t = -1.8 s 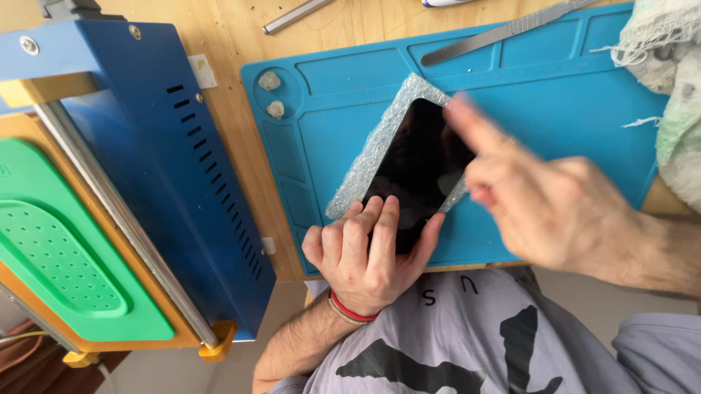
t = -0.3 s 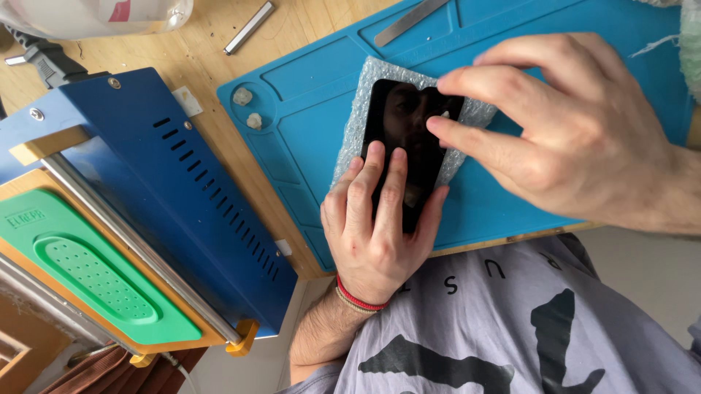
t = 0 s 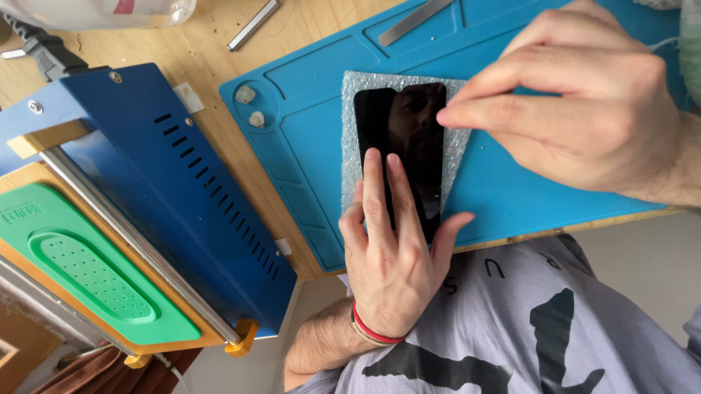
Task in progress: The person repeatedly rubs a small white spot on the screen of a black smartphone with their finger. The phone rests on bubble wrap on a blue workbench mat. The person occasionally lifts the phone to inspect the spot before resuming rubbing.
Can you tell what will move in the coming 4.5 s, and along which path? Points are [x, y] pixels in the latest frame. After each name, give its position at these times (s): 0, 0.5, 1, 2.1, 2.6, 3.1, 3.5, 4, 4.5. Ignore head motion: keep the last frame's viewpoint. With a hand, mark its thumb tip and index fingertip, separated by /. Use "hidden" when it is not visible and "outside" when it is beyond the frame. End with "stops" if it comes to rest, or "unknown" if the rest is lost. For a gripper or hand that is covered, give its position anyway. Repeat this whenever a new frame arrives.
black smartphone screen: [403, 164] [399, 158] [399, 156] [389, 154] [385, 153] [381, 155] [396, 158] stops
small white glue ball: [443, 125] [426, 147] [421, 139] [427, 129] [421, 134] [411, 141] [413, 129] [416, 113] [423, 104]
left hand: [472, 214]/[391, 161] [419, 206]/[407, 149] [416, 206]/[406, 149] [392, 199]/[394, 151] [388, 197]/[390, 154] [384, 194]/[384, 155] [392, 191]/[396, 151] [399, 194]/[403, 151] [410, 193]/[408, 146]
right hand: [467, 83]/[446, 114] [429, 204]/[433, 136] [430, 285]/[426, 117] [434, 217]/[433, 130] [442, 262]/[430, 140] [432, 266]/[423, 131] [436, 84]/[432, 101] [414, 201]/[424, 98] [423, 94]/[429, 94]

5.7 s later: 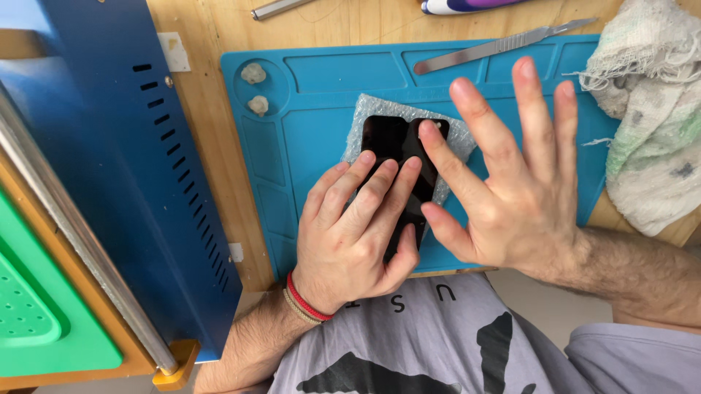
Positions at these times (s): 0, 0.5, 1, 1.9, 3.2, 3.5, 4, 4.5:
black smartphone screen: [396, 188] [399, 189] [402, 188] [406, 171] [402, 183] [396, 184] [396, 191] [395, 190]
small white glue ball: [437, 125] [429, 135] [404, 147] [376, 143] [378, 140] [387, 134] [378, 135] hidden
left hand: [410, 224]/[416, 167] [411, 224]/[418, 167] [406, 225]/[414, 169] [400, 233]/[397, 173] [393, 235]/[399, 182] [397, 235]/[404, 179] [412, 224]/[408, 177] [409, 225]/[406, 182]
right hand: [425, 213]/[420, 126] [446, 141]/[430, 126] [431, 177]/[410, 141] [405, 260]/[380, 123] [395, 200]/[374, 148] [386, 205]/[385, 143] [399, 109]/[373, 124] [403, 189]/[365, 135]

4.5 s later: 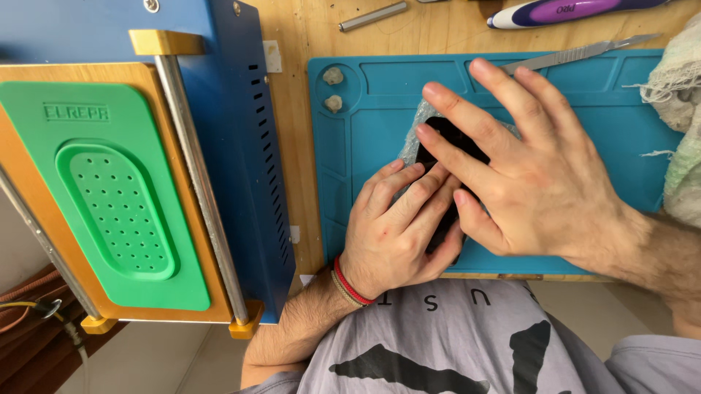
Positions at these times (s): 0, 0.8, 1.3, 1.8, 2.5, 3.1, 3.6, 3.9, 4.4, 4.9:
left hand: [458, 217]/[458, 177] [456, 217]/[460, 175] [461, 213]/[463, 175] [456, 207]/[461, 172] [456, 208]/[462, 175] outside [168, 298]/[145, 275] [181, 300]/[144, 265] [168, 279]/[139, 261] outside
right hand: [455, 183]/[423, 133] [426, 232]/[425, 116] [470, 93]/[467, 104] [477, 157]/[462, 134] [465, 126]/[456, 138] [470, 157]/[466, 160] [476, 162]/[470, 165] [472, 170]/[471, 167] [475, 170]/[473, 163] [492, 174]/[491, 175]

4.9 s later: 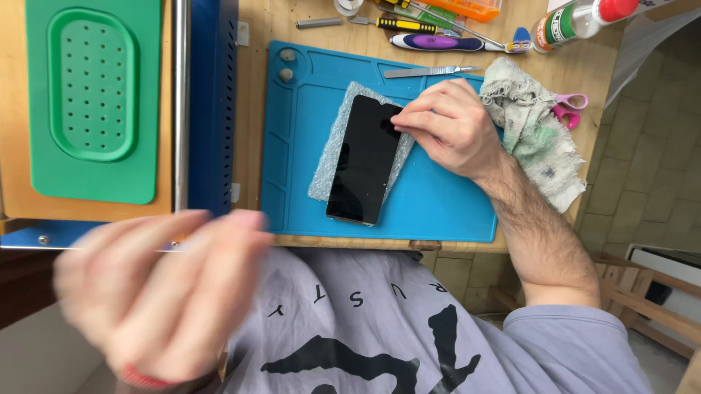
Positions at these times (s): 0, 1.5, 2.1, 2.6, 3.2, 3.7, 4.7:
black smartphone screen: [365, 161] [367, 150] stops
small white glue ball: hidden [382, 126] [383, 134] [389, 121] [391, 123] [402, 122] [382, 126]
left hand: [254, 237]/[259, 230] [379, 147]/[377, 133] [379, 143]/[377, 135] [375, 142]/[377, 133] stops
right hand: [396, 121]/[395, 118] [392, 135]/[384, 126] [389, 136]/[386, 134] [390, 145]/[389, 127] [389, 128]/[409, 137] [390, 191]/[409, 121] [371, 216]/[392, 125]

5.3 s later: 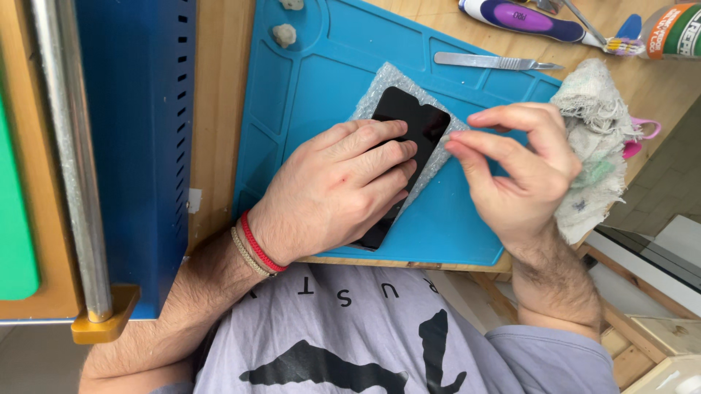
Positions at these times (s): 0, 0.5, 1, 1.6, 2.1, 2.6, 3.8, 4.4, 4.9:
small white glue ball: [447, 141] [427, 140] [426, 140] [427, 151] [443, 129] hidden [434, 121] [443, 122] hidden
right hand: [452, 132]/[458, 134] [409, 221]/[431, 137] [416, 243]/[428, 135] [432, 152]/[432, 151] [456, 118]/[451, 124] [416, 172]/[427, 103] [420, 220]/[436, 110] [411, 207]/[425, 128] [444, 131]/[438, 139]

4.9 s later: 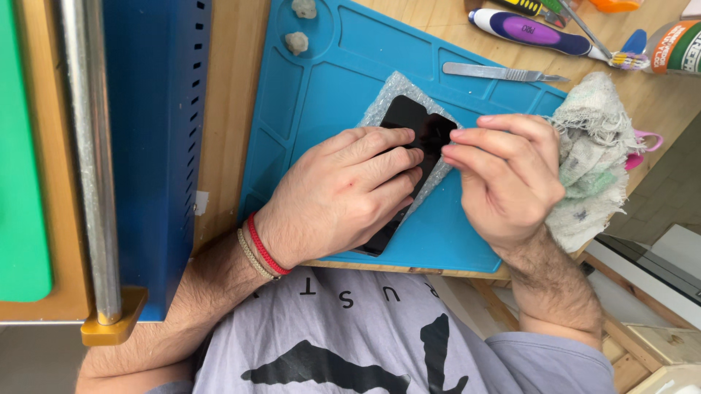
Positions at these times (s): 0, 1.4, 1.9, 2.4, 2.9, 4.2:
small white glue ball: hidden [439, 146] [435, 154] [431, 161] [437, 158] [422, 167]
right hand: [452, 142]/[446, 149] [411, 229]/[441, 132] [467, 140]/[464, 146] [427, 176]/[426, 171] [439, 154]/[474, 161] [427, 176]/[443, 178]

